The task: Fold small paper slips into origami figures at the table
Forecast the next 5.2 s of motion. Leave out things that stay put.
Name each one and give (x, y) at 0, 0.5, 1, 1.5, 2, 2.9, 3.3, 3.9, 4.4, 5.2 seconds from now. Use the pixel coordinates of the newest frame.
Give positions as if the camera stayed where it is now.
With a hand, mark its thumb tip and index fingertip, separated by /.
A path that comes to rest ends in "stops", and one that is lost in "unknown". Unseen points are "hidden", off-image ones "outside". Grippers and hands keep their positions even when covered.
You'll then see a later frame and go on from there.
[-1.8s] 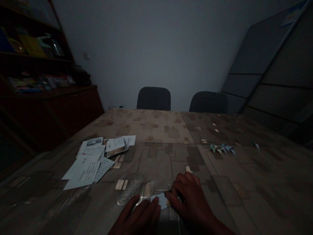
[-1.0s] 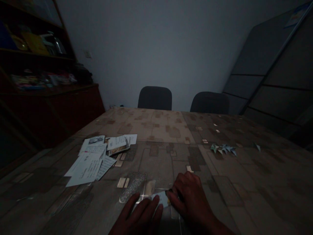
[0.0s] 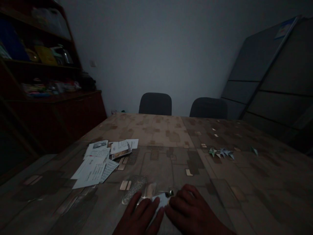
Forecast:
small folded printed paper slip: (163, 200) (164, 200) (162, 198) (163, 198) (162, 198) (162, 199) (160, 194) (163, 190) (164, 197) (163, 209)
left hand: (159, 218)/(163, 211) outside/(159, 213) outside/(159, 210) (147, 231)/(158, 214) outside/(159, 214) (143, 227)/(154, 218) (141, 211)/(149, 191) (151, 193)/(150, 197) (152, 198)/(150, 200) (156, 208)/(155, 213)
right hand: (171, 211)/(166, 212) (181, 209)/(174, 208) (172, 203)/(167, 180) (178, 198)/(176, 174) (176, 196)/(176, 174) (177, 200)/(169, 185) (174, 198)/(170, 197) (175, 197)/(174, 199) (174, 202)/(176, 207) (171, 210)/(171, 216)

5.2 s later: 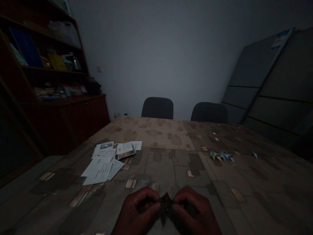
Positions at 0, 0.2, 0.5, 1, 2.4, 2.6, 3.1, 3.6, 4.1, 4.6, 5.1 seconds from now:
small folded printed paper slip: (166, 206) (165, 210) (165, 211) (164, 214) (165, 212) (165, 210) (165, 204) (166, 208) (164, 218) (164, 225) (163, 225)
left hand: (160, 204)/(159, 209) (161, 208)/(160, 213) (162, 209)/(162, 213) (162, 210)/(162, 214) (162, 211)/(164, 217) (162, 208)/(164, 216) (166, 213)/(164, 211) (165, 214)/(163, 216) (160, 211)/(159, 221) (158, 218)/(161, 224) (154, 218)/(159, 224)
right hand: (174, 206)/(173, 212) (173, 210)/(172, 215) (172, 212)/(170, 216) (170, 211)/(169, 216) (172, 212)/(171, 208) (170, 213)/(171, 213) (168, 204)/(174, 211) (169, 204)/(175, 212) (169, 210)/(170, 213) (170, 214)/(168, 216) (172, 214)/(169, 218)

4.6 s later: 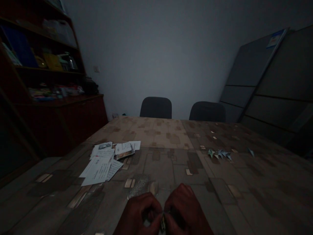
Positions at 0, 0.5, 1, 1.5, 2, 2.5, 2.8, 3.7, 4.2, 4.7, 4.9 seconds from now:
small folded printed paper slip: (163, 223) (163, 223) (163, 218) (163, 210) (164, 208) (165, 209) (164, 210) (166, 198) (166, 207) (163, 210) (163, 212)
left hand: (157, 216)/(160, 223) (153, 216)/(158, 222) (156, 212)/(159, 218) (157, 207)/(158, 216) (160, 207)/(161, 216) (162, 209)/(161, 218) (161, 210)/(160, 217) (162, 203)/(164, 217) (161, 210)/(165, 216) (159, 211)/(158, 225) (159, 207)/(159, 221)
right hand: (169, 212)/(167, 214) (171, 212)/(168, 216) (170, 209)/(171, 216) (169, 207)/(168, 208) (170, 209)/(169, 212) (171, 209)/(170, 212) (172, 207)/(172, 212) (170, 210)/(168, 212) (168, 206)/(169, 205) (167, 209)/(165, 209) (171, 205)/(170, 210)

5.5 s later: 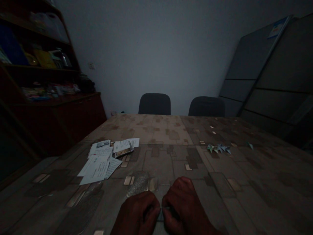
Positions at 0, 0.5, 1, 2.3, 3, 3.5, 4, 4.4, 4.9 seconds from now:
small folded printed paper slip: (160, 214) (161, 216) (158, 211) (159, 209) (160, 203) stops
left hand: (159, 206)/(154, 222) (157, 202)/(152, 218) (155, 197)/(149, 211) (157, 202)/(152, 207) (154, 200)/(159, 199) (155, 208)/(158, 206) (159, 210)/(160, 206) (159, 201)/(158, 209) (158, 202)/(157, 208)
right hand: (170, 206)/(166, 211) (169, 207)/(165, 208) (171, 198)/(169, 203) (175, 197)/(170, 196) (165, 200)/(166, 207) (165, 212)/(167, 208) (166, 205)/(166, 206) (166, 208)/(166, 207) (163, 212)/(165, 209)

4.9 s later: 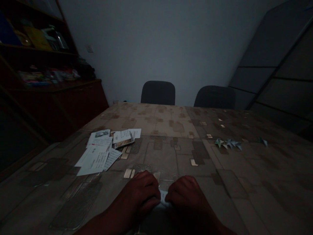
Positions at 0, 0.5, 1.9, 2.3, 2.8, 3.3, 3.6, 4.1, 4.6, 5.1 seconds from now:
left hand: (160, 197)/(159, 204) (159, 196)/(159, 202) (157, 196)/(159, 201) (155, 197)/(158, 200) (156, 195)/(158, 199) (156, 195)/(158, 200) (154, 195)/(156, 197) (154, 191)/(156, 197) (154, 194)/(156, 197) (161, 204)/(165, 205)
right hand: (165, 207)/(168, 204) (167, 198)/(169, 204) (174, 209)/(171, 214) (171, 210)/(167, 213) (169, 208)/(168, 198) stops

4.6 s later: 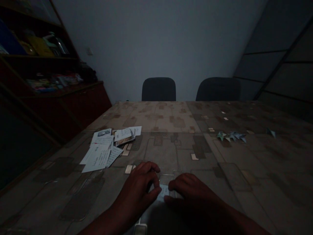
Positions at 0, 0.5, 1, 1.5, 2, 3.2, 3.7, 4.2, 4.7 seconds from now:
small folded printed paper slip: (164, 193) (165, 192) (165, 190) (165, 193) (164, 188) (164, 187) (163, 183) (164, 186) (164, 187)
left hand: (155, 188)/(157, 191) (162, 197)/(165, 198) (162, 210)/(167, 200) (160, 213)/(169, 203) (159, 206)/(167, 198) (155, 197)/(165, 199) (155, 199)/(165, 199) (156, 198)/(165, 198) (155, 201)/(166, 198)
right hand: (169, 201)/(168, 192) (170, 201)/(168, 191) (174, 201)/(170, 195) (178, 192)/(168, 197) (179, 188)/(168, 188) (168, 187)/(167, 186) (166, 189)/(165, 190) (167, 190)/(169, 192) (169, 185)/(168, 185)

